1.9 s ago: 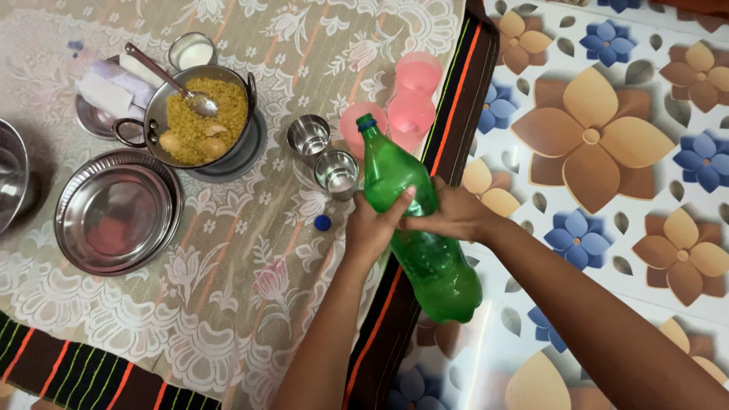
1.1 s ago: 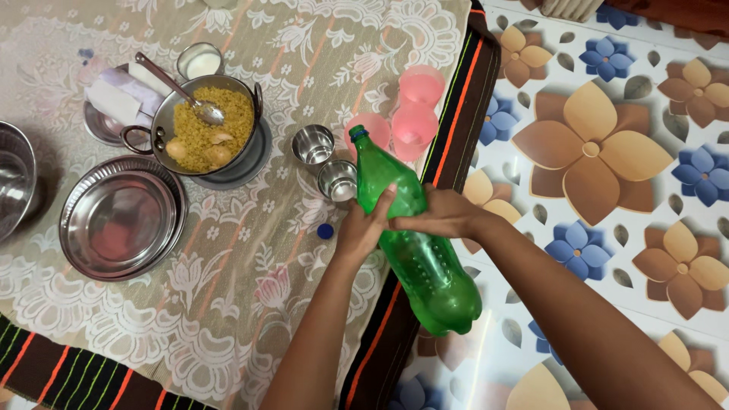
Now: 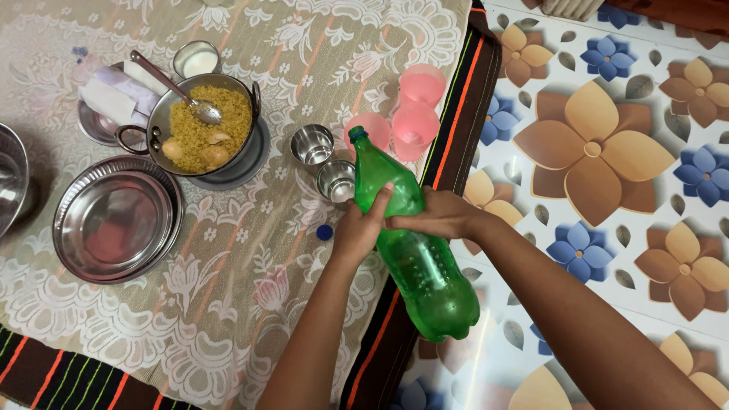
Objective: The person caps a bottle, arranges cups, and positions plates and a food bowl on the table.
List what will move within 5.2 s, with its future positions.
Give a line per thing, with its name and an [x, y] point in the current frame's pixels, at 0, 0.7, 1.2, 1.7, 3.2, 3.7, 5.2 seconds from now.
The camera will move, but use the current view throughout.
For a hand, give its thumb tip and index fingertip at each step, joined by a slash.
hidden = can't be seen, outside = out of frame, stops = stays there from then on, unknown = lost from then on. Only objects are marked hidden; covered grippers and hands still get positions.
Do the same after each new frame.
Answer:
right hand: [391, 225]/[419, 206] [395, 225]/[411, 207] [395, 229]/[418, 212] [399, 229]/[418, 209] [395, 229]/[416, 222] [398, 230]/[422, 215] [398, 229]/[423, 214]

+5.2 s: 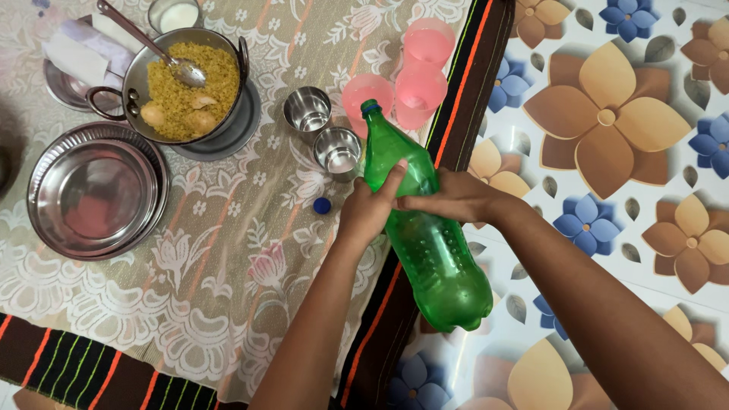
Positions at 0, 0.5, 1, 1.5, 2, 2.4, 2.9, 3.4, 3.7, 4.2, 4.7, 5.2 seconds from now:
green plastic bottle: [426, 222] [428, 224] [429, 223] [430, 223] [429, 223] [425, 222] [410, 187] [399, 144] [392, 150] [389, 160] [391, 156] [406, 197]
left hand: [402, 168]/[374, 183] [404, 169]/[376, 185] [405, 169]/[374, 184] [405, 169]/[377, 185] [405, 169]/[380, 182] [407, 172]/[373, 187] [409, 153]/[362, 149] [418, 171]/[362, 100] [411, 181]/[351, 120] [410, 198]/[344, 127] [416, 195]/[362, 141] [416, 194]/[357, 161]
right hand: [401, 207]/[425, 189] [401, 210]/[419, 190] [404, 209]/[423, 188] [401, 209]/[426, 189] [403, 211]/[426, 194] [404, 210]/[419, 184] [405, 197]/[432, 147] [400, 194]/[420, 105] [397, 197]/[413, 111] [398, 211]/[410, 123] [398, 203]/[417, 118] [410, 224]/[424, 153]

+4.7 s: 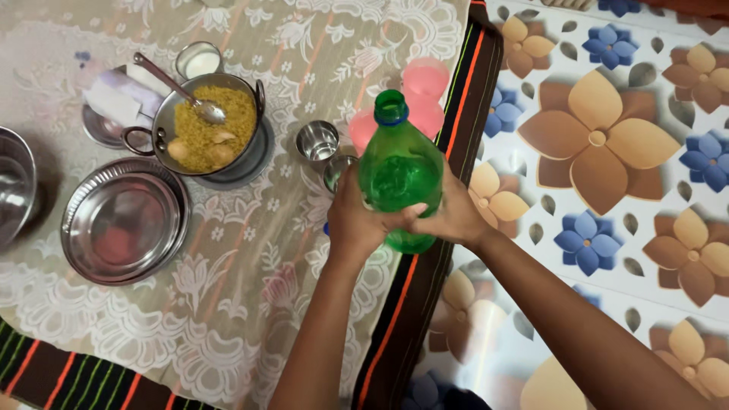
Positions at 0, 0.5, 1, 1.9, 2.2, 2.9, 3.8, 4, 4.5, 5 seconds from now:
green plastic bottle: [401, 179] [416, 215] [428, 251] [434, 268] stops
left hand: [423, 211]/[375, 167] [423, 210]/[372, 185] [407, 224]/[390, 224] [397, 229]/[388, 240] [393, 229]/[388, 240] [392, 221]/[396, 234] [390, 220]/[396, 236] [392, 220]/[396, 235] [392, 223]/[395, 235] [394, 223]/[400, 242]
right hand: [408, 220]/[422, 147] [420, 239]/[430, 177] [418, 261]/[431, 211] [410, 264]/[428, 230] [407, 260]/[425, 230] [405, 257]/[423, 233] [407, 256]/[422, 240] stops

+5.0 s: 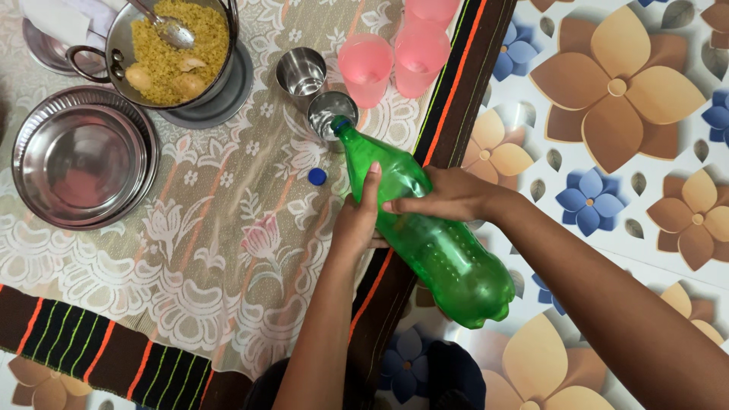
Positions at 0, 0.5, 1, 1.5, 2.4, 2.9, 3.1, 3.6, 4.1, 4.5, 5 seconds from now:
green plastic bottle: [423, 224] [424, 225] [421, 224] [421, 226] [420, 226] [419, 225] [420, 226] [418, 224] [404, 213] [396, 207] [379, 198]
left hand: [375, 168]/[382, 189] [374, 168]/[383, 190] [372, 166]/[379, 185] [369, 168]/[378, 186] [369, 168]/[373, 185] [368, 168]/[374, 186] [368, 168]/[375, 188] [368, 168]/[376, 189] [372, 163]/[357, 180] [355, 159]/[350, 179] [328, 136]/[328, 175]
right hand: [390, 209]/[412, 191] [390, 209]/[412, 191] [390, 208]/[410, 187] [388, 208]/[411, 192] [388, 211]/[408, 194] [388, 210]/[407, 195] [387, 210]/[407, 194] [387, 210]/[406, 191] [384, 211]/[412, 175] [369, 203]/[402, 166] [343, 182]/[376, 161]

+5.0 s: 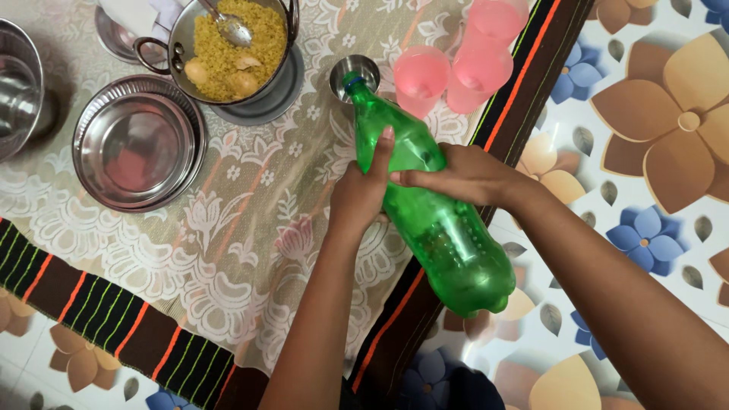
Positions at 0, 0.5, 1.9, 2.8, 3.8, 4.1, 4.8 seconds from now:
left hand: [388, 135]/[378, 173] [383, 129]/[387, 164] [378, 123]/[383, 175] stops
right hand: [399, 181]/[427, 164] [394, 173]/[423, 179] [391, 166]/[420, 187] stops

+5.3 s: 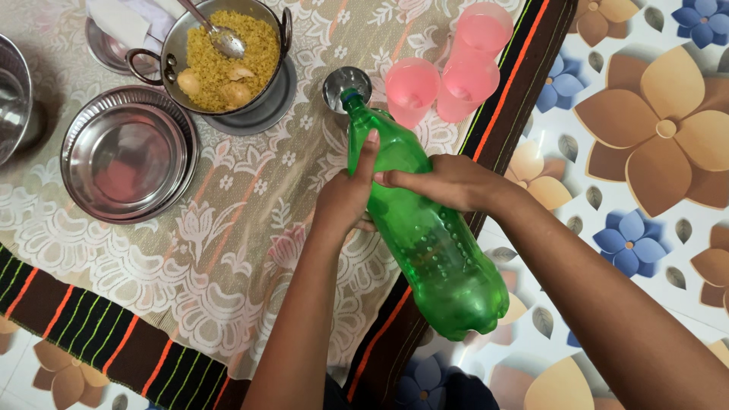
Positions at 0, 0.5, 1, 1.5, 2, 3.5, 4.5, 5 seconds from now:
green plastic bottle: [421, 220] [421, 217] [410, 197] [421, 159] [445, 147] [442, 182] [438, 183] [437, 178]
blue bottle cap: hidden hidden hidden hidden [362, 187] [475, 118] [476, 118] [463, 95]
left hand: [372, 136]/[377, 183] [372, 135]/[377, 180] [379, 139]/[367, 167] [392, 211]/[359, 138] [357, 194]/[364, 176] [493, 139]/[481, 85] [493, 147]/[503, 88] [437, 102]/[435, 51]
right hand: [386, 179]/[419, 198] [387, 178]/[418, 196] [389, 188]/[422, 155] [423, 213]/[443, 114] [435, 205]/[470, 103] [426, 124]/[438, 108] [433, 128]/[432, 110] [417, 130]/[425, 109]

